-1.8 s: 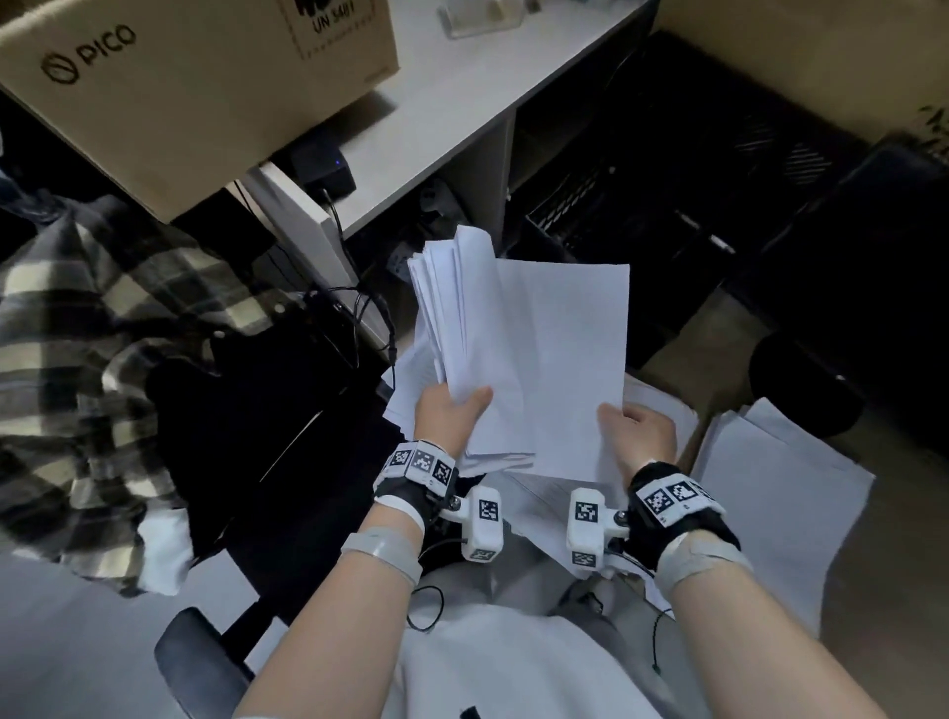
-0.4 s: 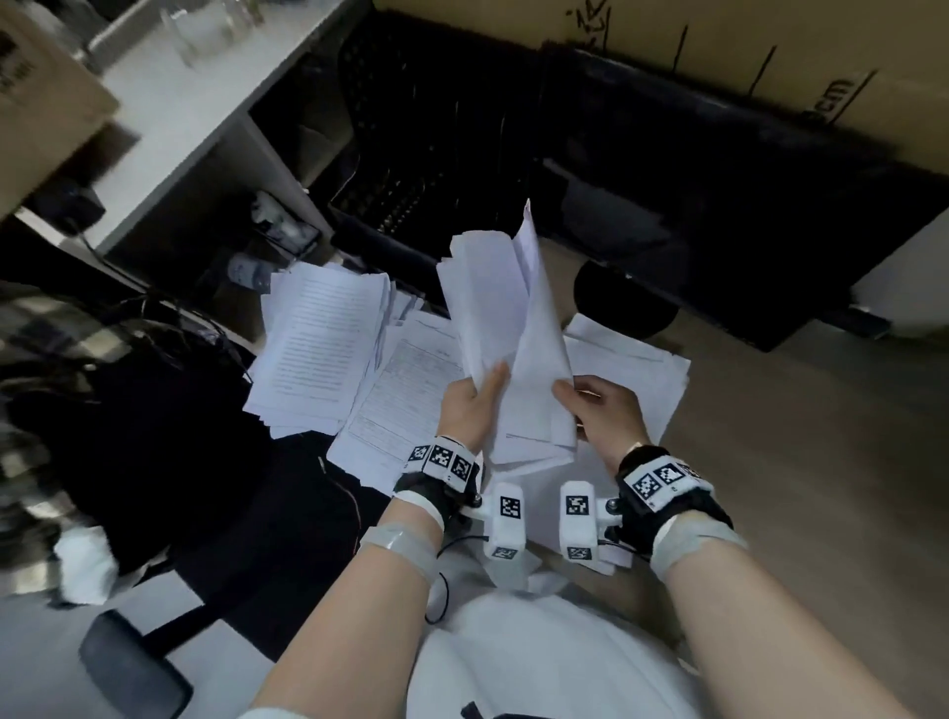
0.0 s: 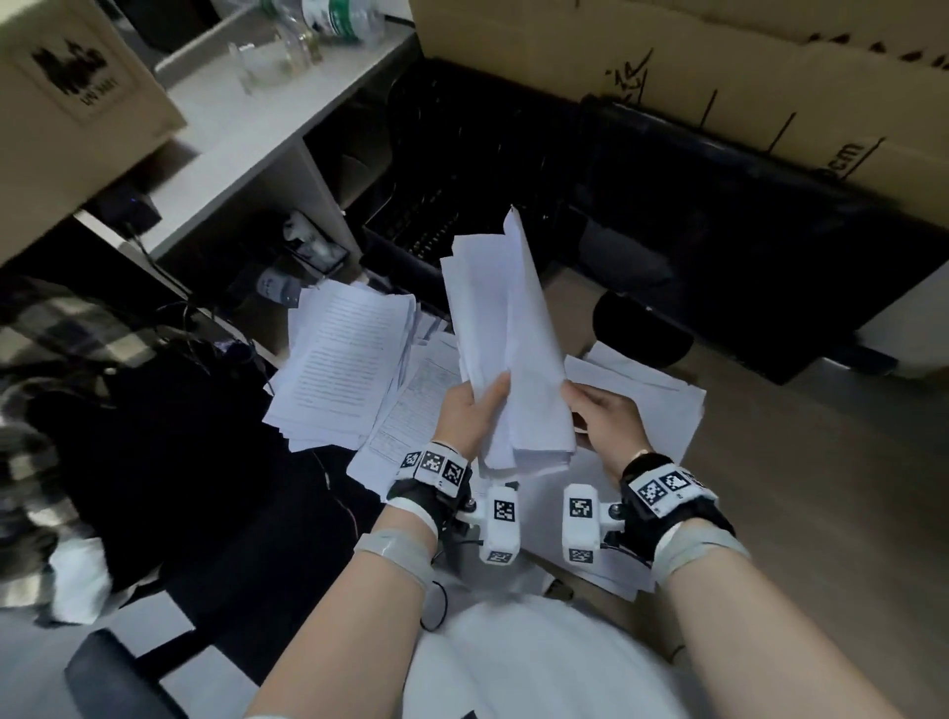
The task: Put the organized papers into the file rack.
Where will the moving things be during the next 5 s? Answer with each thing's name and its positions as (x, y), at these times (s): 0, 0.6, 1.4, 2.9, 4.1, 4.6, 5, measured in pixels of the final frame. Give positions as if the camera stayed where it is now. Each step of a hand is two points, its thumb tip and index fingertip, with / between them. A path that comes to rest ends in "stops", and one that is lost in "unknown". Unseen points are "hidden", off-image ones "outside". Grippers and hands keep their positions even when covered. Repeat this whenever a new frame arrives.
curled bundle of papers: (504, 341) (407, 333) (524, 390) (483, 356) (266, 378) (281, 361) (375, 339)
blank white sheet: (537, 338) (496, 348) (601, 452) (617, 445) stops
printed text sheet: hidden hidden hidden (534, 355) (376, 366) (309, 356) (309, 356)
left hand: (507, 374)/(510, 385) (419, 380)/(414, 385) (540, 421)/(525, 430) (484, 389)/(469, 405) (277, 405)/(282, 419) (292, 395)/(286, 399) (364, 362)/(372, 390)
right hand: (564, 384)/(554, 385) (501, 387)/(500, 410) (661, 509)/(667, 502) (547, 406)/(548, 423) (446, 421)/(431, 424) (332, 390)/(349, 378) (417, 369)/(406, 371)

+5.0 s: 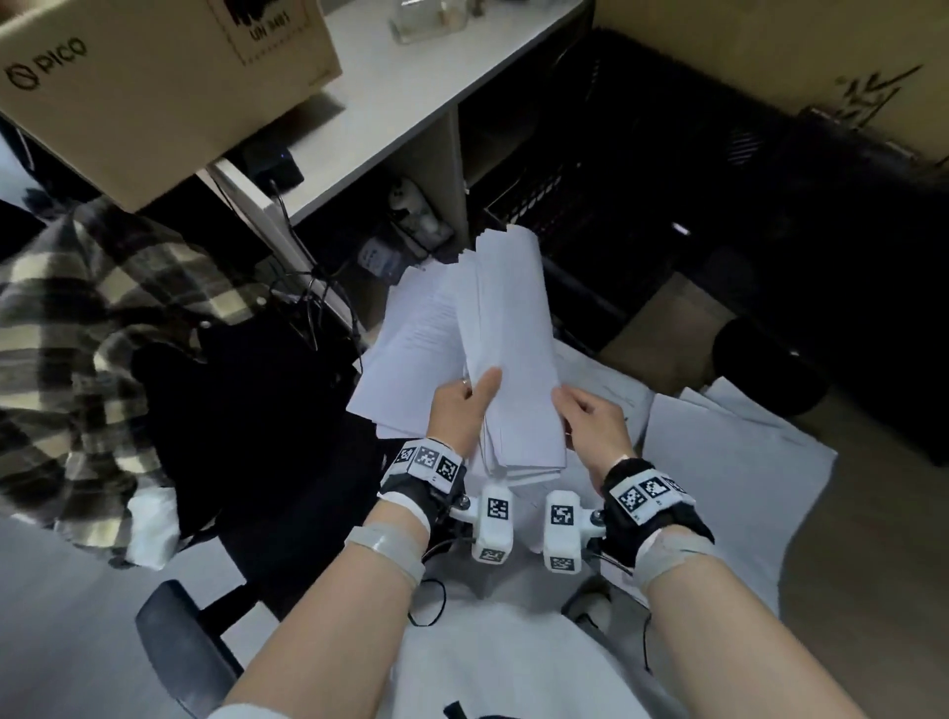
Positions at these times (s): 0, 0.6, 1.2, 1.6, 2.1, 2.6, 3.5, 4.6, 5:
curled bundle of papers: (512, 348) (595, 412) (529, 371) (468, 339) (349, 344) (456, 328) (466, 377) (401, 322) (482, 364)
printed text sheet: hidden (644, 391) (616, 406) (569, 390) (461, 352) (410, 356) stops
printed form sheet: hidden hidden hidden hidden hidden hidden (500, 370) (471, 335) (570, 408)
left hand: (498, 372)/(499, 403) (590, 450)/(585, 469) (531, 412)/(522, 427) (463, 378)/(464, 385) (358, 389)/(346, 392) (438, 346)/(451, 371) (462, 398)/(477, 418) (400, 368)/(401, 376) (481, 403)/(478, 417)
right hand: (553, 388)/(542, 390) (687, 451)/(674, 472) (636, 466)/(626, 472) (595, 448)/(591, 460) (458, 381)/(480, 378) (499, 380)/(500, 378) (545, 411)/(535, 391) (524, 388)/(514, 392) (600, 464)/(599, 481)

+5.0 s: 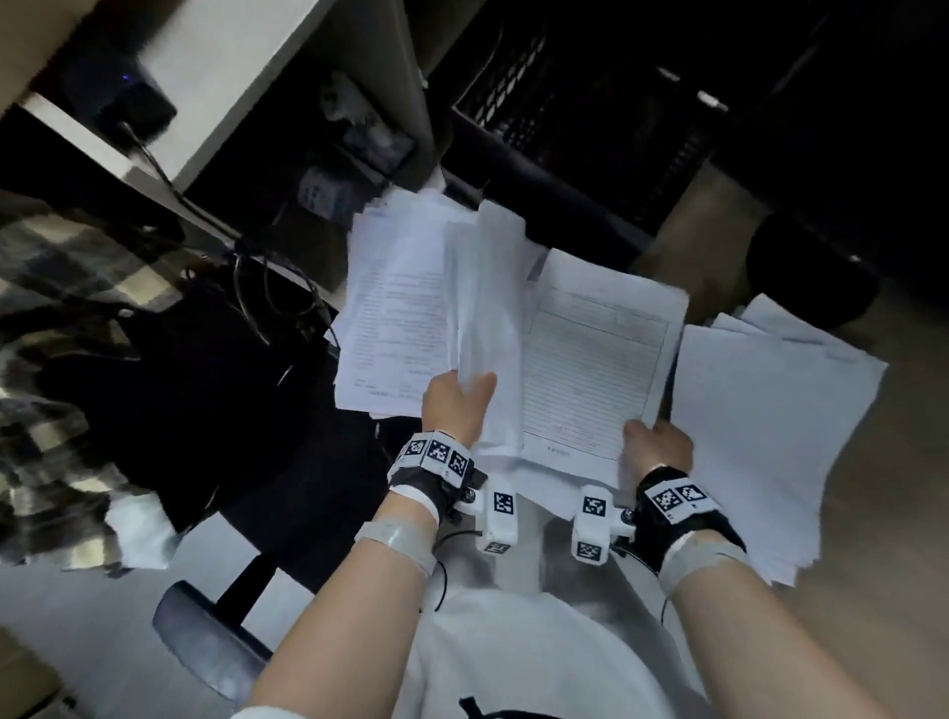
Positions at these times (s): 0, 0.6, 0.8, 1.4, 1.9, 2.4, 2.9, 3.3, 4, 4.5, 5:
curled bundle of papers: (483, 326) (511, 335) (511, 348) (584, 345) (598, 377) (523, 374) (607, 351) (733, 387) (788, 402) (671, 384) (674, 365)
printed form sheet: (596, 368) (592, 373) (582, 381) (525, 368) stops
blank white sheet: hidden hidden hidden hidden (647, 328) (609, 345) (701, 376) (775, 431) (801, 418) stops
blank white sheet: hidden hidden hidden hidden hidden hidden hidden hidden hidden (815, 429) (793, 425)
left hand: (489, 376)/(488, 392) (532, 393)/(515, 401) (539, 407)/(519, 414) (563, 381)/(582, 422) (612, 406)/(598, 454) (523, 422)/(520, 438) (595, 394)/(585, 418) (738, 436)/(696, 446) (759, 417)/(758, 469) (669, 408)/(660, 424) (650, 410)/(652, 413)
right hand: (633, 421)/(633, 439) (635, 446)/(623, 445) (636, 454)/(627, 459) (624, 400)/(624, 365) (723, 393)/(693, 385) (658, 418)/(658, 438) (741, 463)/(729, 463) (821, 493)/(807, 506) (862, 435)/(822, 435) (757, 444)/(753, 447) (806, 452)/(805, 439)

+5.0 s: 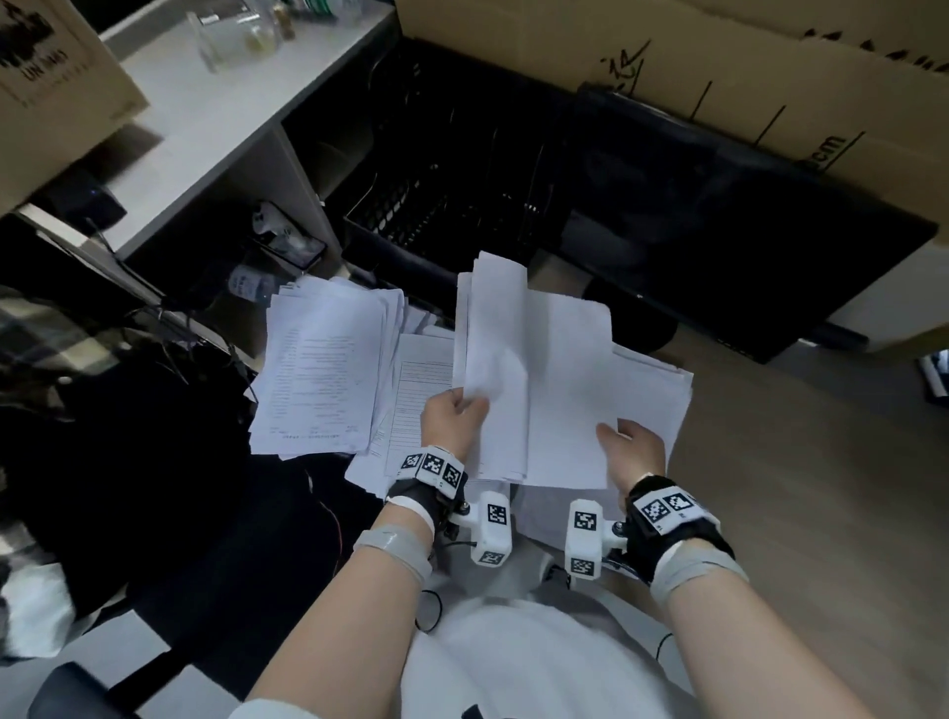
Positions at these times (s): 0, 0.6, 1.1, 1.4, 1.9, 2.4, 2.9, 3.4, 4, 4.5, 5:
curled bundle of papers: (494, 365) (530, 385) (572, 402) (578, 397) (513, 401) hidden hidden hidden hidden hidden hidden
stack of blank papers: (630, 415) (630, 415) (630, 415) (630, 415) (630, 415) (630, 415) (630, 415) (630, 415) (630, 449) (703, 355) (678, 372)
blank white sheet: (568, 390) (634, 432) (666, 432) (666, 432) hidden hidden hidden hidden hidden hidden hidden
blank white sheet: hidden hidden hidden (608, 384) (595, 415) (616, 436) (616, 436) (616, 436) hidden hidden hidden
printed form sheet: hidden hidden hidden hidden hidden (520, 415) (462, 424) (454, 419) stops
left hand: (483, 402)/(485, 404) (528, 424)/(522, 429) (570, 414)/(553, 454) (568, 405)/(556, 450) (509, 420)/(512, 444) (467, 450)/(483, 431) (390, 454)/(373, 432) (495, 422)/(492, 412) (606, 460)/(556, 452) (638, 395)/(624, 384) (649, 378)/(610, 347)
right hand: (605, 424)/(614, 420) (678, 481)/(674, 486) (644, 441)/(655, 429) (652, 396)/(633, 413) (655, 465)/(647, 469) (560, 416)/(555, 444) (472, 457)/(500, 444) (574, 447)/(588, 440) (650, 472)/(669, 484) (720, 419)/(725, 418) (705, 408)/(715, 412)

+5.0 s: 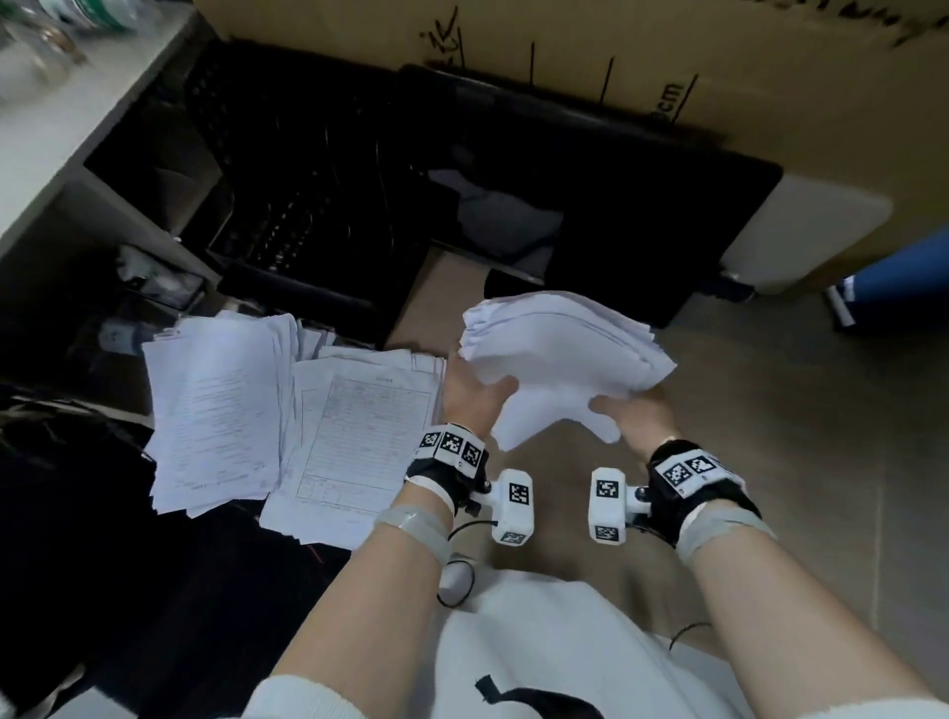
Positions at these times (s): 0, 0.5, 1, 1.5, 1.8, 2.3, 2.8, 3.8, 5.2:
stack of blank papers: (560, 363) (582, 359) (613, 382) (595, 376) (580, 365) (616, 287) (589, 353) (627, 306) (574, 358)
left hand: (520, 382)/(485, 351) (535, 287)/(502, 300) (586, 311)/(533, 314) (584, 335)/(522, 307) (546, 358)/(526, 353) (581, 271)/(558, 266) (540, 347)/(532, 346) (575, 360)/(550, 267) (559, 373)/(571, 383)
right hand: (592, 396)/(605, 397) (610, 392)/(622, 380) (649, 415)/(657, 394) (645, 387)/(653, 379) (620, 375)/(631, 364) (666, 303)/(683, 288) (637, 359)/(646, 344) (680, 344)/(677, 353) (664, 369)/(630, 375)

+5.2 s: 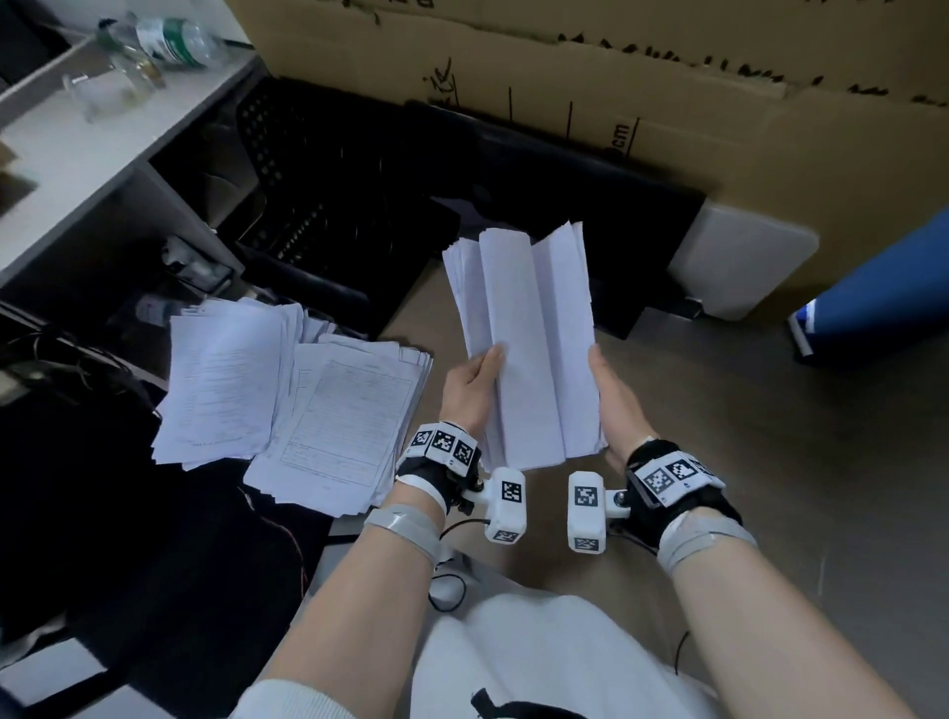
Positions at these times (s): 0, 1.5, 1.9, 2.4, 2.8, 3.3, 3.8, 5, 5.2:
stack of blank papers: (526, 344) (522, 368) (527, 384) (464, 331) (319, 262) (285, 181) (361, 155) (361, 231) (361, 231)
stack of printed forms: (344, 422) (344, 422) (344, 422) (344, 422) (344, 422) (344, 422) (344, 422) (343, 389) (342, 392)
left hand: (501, 345)/(515, 358) (461, 387)/(459, 379) (475, 384)/(472, 367) (418, 341)/(415, 365) (282, 295)/(289, 304) (257, 226)/(247, 218) (314, 216)/(319, 223) (322, 399)/(304, 401) (324, 407)/(310, 398)
right hand: (587, 345)/(569, 357) (552, 393)/(559, 383) (546, 387)/(553, 378) (489, 312)/(493, 303) (362, 302)/(371, 263) (299, 222)/(314, 193) (329, 181)/(349, 148) (356, 388)/(385, 397) (360, 395)/(383, 403)

